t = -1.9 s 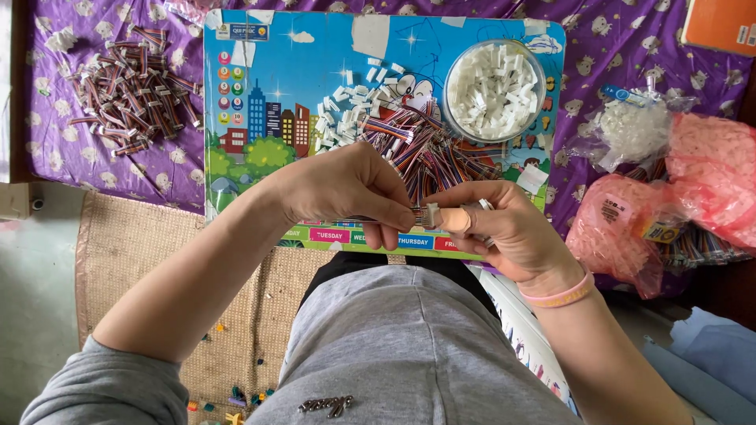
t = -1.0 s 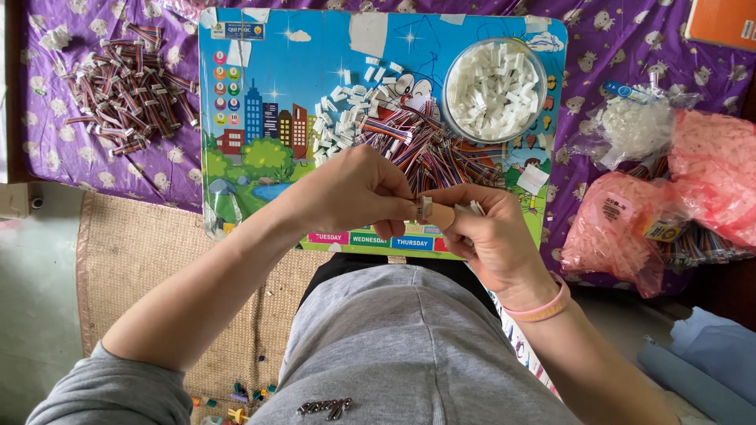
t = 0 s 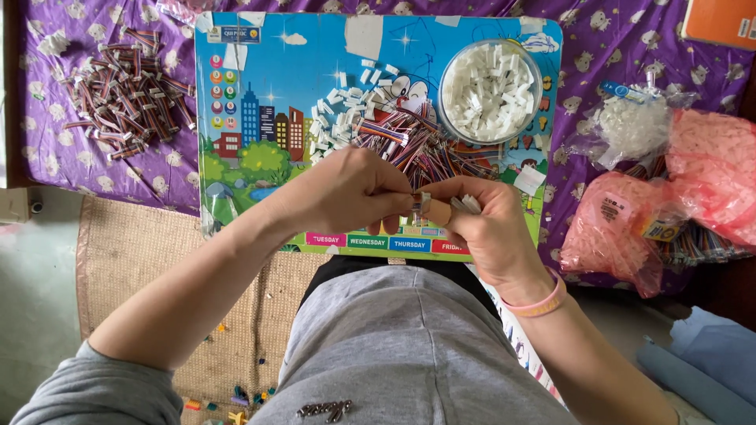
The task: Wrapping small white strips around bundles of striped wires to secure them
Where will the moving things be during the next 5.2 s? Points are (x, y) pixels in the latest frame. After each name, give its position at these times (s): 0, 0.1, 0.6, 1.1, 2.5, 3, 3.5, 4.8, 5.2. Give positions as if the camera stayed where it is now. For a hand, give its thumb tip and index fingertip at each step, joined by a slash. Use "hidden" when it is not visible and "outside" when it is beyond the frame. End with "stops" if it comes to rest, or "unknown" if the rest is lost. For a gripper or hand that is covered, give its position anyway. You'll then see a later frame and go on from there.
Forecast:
striped wire bundle: (416, 204) (415, 204) (411, 189) (418, 176) (286, 155) stops
striped wire bundle: hidden hidden hidden hidden (415, 136) (400, 174) (407, 230) (412, 197) (383, 211)
handful of small white plastic pieces: (467, 205) (465, 205) (472, 194) (476, 185) hidden hidden hidden (461, 216) (467, 218)
left hand: (411, 201)/(416, 213) (412, 200)/(410, 217) (412, 167)/(410, 180) (416, 189)/(402, 189) (410, 155)/(418, 166) (410, 162)/(410, 181) (429, 211)/(431, 223) (422, 198)/(426, 207) (412, 209)/(413, 215)
right hand: (421, 207)/(423, 195) (419, 206)/(422, 196) (430, 193)/(426, 184) (434, 182)/(432, 172) (399, 175)/(393, 181) (403, 213)/(403, 209) (425, 173)/(418, 185) (436, 190)/(423, 179) (444, 200)/(430, 188)

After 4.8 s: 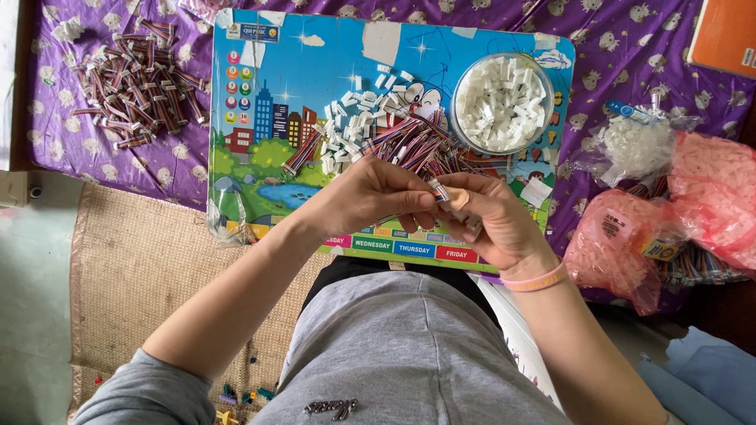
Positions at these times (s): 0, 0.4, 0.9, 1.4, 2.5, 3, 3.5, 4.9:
striped wire bundle: (425, 201) (397, 214) (399, 216) (410, 217) (427, 204) (420, 204) hidden (255, 154)
handful of small white plastic pieces: (471, 222) (478, 223) (481, 226) (485, 231) (478, 207) (465, 209) (480, 198) (473, 202)
left hand: (438, 202)/(441, 210) (429, 212)/(428, 217) (426, 217)/(428, 220) (428, 220)/(427, 220) (420, 205)/(425, 216) (414, 202)/(413, 213) (346, 139)/(340, 129) (446, 157)/(448, 177)
right hand: (448, 195)/(435, 183) (456, 205)/(443, 193) (458, 210)/(444, 195) (455, 212)/(444, 200) (441, 204)/(441, 195) (426, 207)/(426, 196) (474, 158)/(454, 170) (433, 199)/(434, 199)

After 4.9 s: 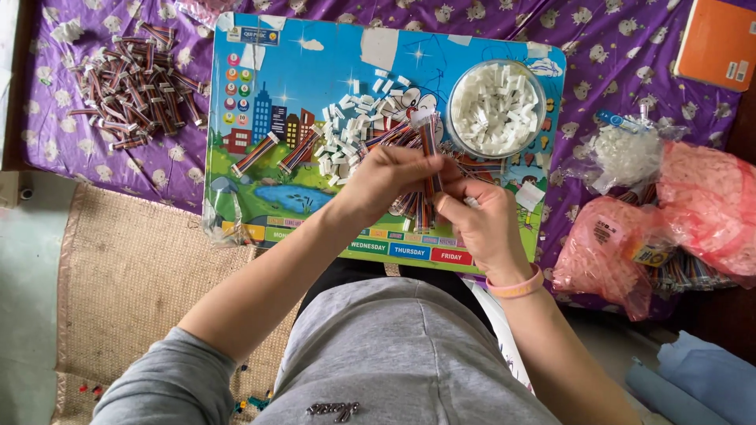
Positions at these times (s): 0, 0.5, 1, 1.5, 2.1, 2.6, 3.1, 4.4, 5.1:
striped wire bundle: (431, 159) (428, 216) (421, 199) (430, 182) (432, 192) (435, 207) (402, 200) (430, 188) (417, 193)
handful of small white plastic pieces: (470, 203) hidden hidden hidden hidden (473, 196) (488, 218) (475, 196) (460, 201)
left hand: (444, 158)/(446, 177) (456, 209)/(456, 220) (448, 188)/(451, 196) (436, 180)/(444, 185) (439, 199)/(446, 207) (433, 218)/(438, 223) (422, 205)/(424, 209) (431, 194)/(433, 208) (414, 193)/(415, 204)
right hand: (431, 200)/(432, 200) (457, 176)/(448, 180) (450, 162)/(441, 175) (452, 163)/(443, 169) (447, 176)/(434, 166) (438, 196)/(427, 190) (453, 200)/(439, 187) (441, 197)/(436, 182) (422, 199)/(418, 188)

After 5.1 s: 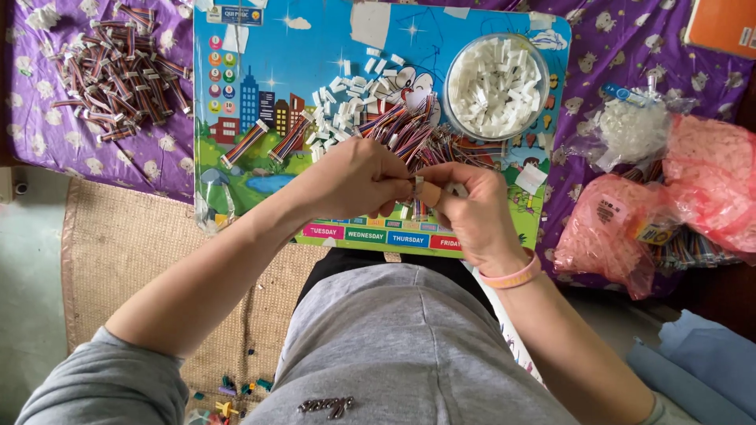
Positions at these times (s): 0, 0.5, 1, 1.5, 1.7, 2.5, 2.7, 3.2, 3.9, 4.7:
striped wire bundle: (412, 187) (276, 143) stops
striped wire bundle: hidden hidden (407, 152) (409, 156) (405, 166) (420, 181) (418, 186) (423, 190) (387, 205) (387, 209)
handful of small white plastic pieces: (458, 190) (482, 186) hidden hidden hidden (467, 189) (466, 192) (460, 177) (481, 195) (481, 199)
left hand: (410, 185)/(412, 195) (344, 148)/(346, 147) (401, 166)/(402, 179) (417, 153)/(423, 166) (405, 128)/(422, 133) (419, 160)/(426, 173) (423, 179)/(431, 190) (430, 195)/(435, 201) (415, 201)/(416, 212) (416, 205)/(417, 216)
right hand: (419, 189)/(415, 178) (467, 148)/(450, 141) (396, 191)/(391, 184) (407, 195)/(407, 203) (412, 206)/(402, 206) (452, 146)/(426, 136) (451, 175)/(438, 161) (433, 171)/(430, 170) (445, 199)/(432, 184) (444, 206)/(431, 187)

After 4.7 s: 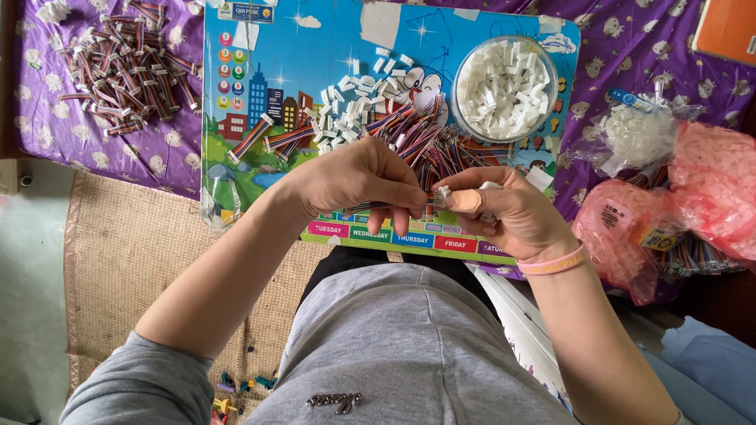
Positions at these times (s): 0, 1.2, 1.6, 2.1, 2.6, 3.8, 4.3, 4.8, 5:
striped wire bundle: (396, 207) (417, 199) (417, 202) (428, 198) (430, 191) (302, 116) (292, 123) stops
left hand: (425, 203)/(426, 213) (426, 210)/(429, 212) (426, 207)/(429, 210) (424, 207)/(431, 207) (427, 192)/(428, 205) (345, 152)/(344, 153) (360, 146)/(351, 146) (423, 174)/(433, 174) (420, 166)/(426, 178)
right hand: (452, 204)/(440, 185) (454, 206)/(441, 193) (449, 207)/(440, 193) (443, 199)/(441, 192) (432, 198)/(434, 187) (445, 163)/(432, 173) (428, 168)/(416, 172) (407, 192)/(401, 192) (414, 203)/(411, 202)

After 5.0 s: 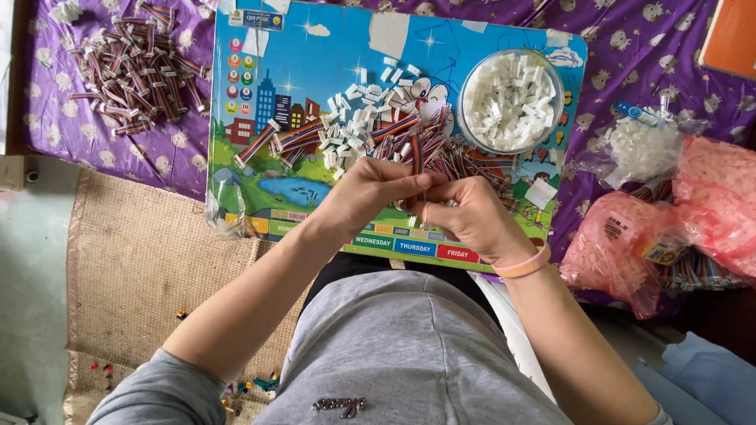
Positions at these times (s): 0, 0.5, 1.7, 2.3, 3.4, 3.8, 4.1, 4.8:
striped wire bundle: (417, 163) (416, 217) (435, 224) (401, 218) (437, 200) (431, 197) (427, 198) (421, 186)
handful of small white plastic pieces: hidden (491, 189) (480, 203) (498, 224) (486, 201) (481, 200) (474, 204) (474, 198)
left hand: (426, 178)/(432, 190) (446, 199)/(453, 210) (443, 233)/(444, 241) (437, 218)/(436, 226) (441, 204)/(446, 221) (430, 198)/(434, 216) (425, 197)/(427, 213) (423, 189)/(413, 202)
right hand: (419, 214)/(416, 212) (443, 178)/(439, 175) (444, 212)/(434, 200) (463, 212)/(451, 195) (449, 201)/(448, 186) (439, 198)/(441, 187) (434, 198)/(435, 189) (437, 194)/(436, 181)

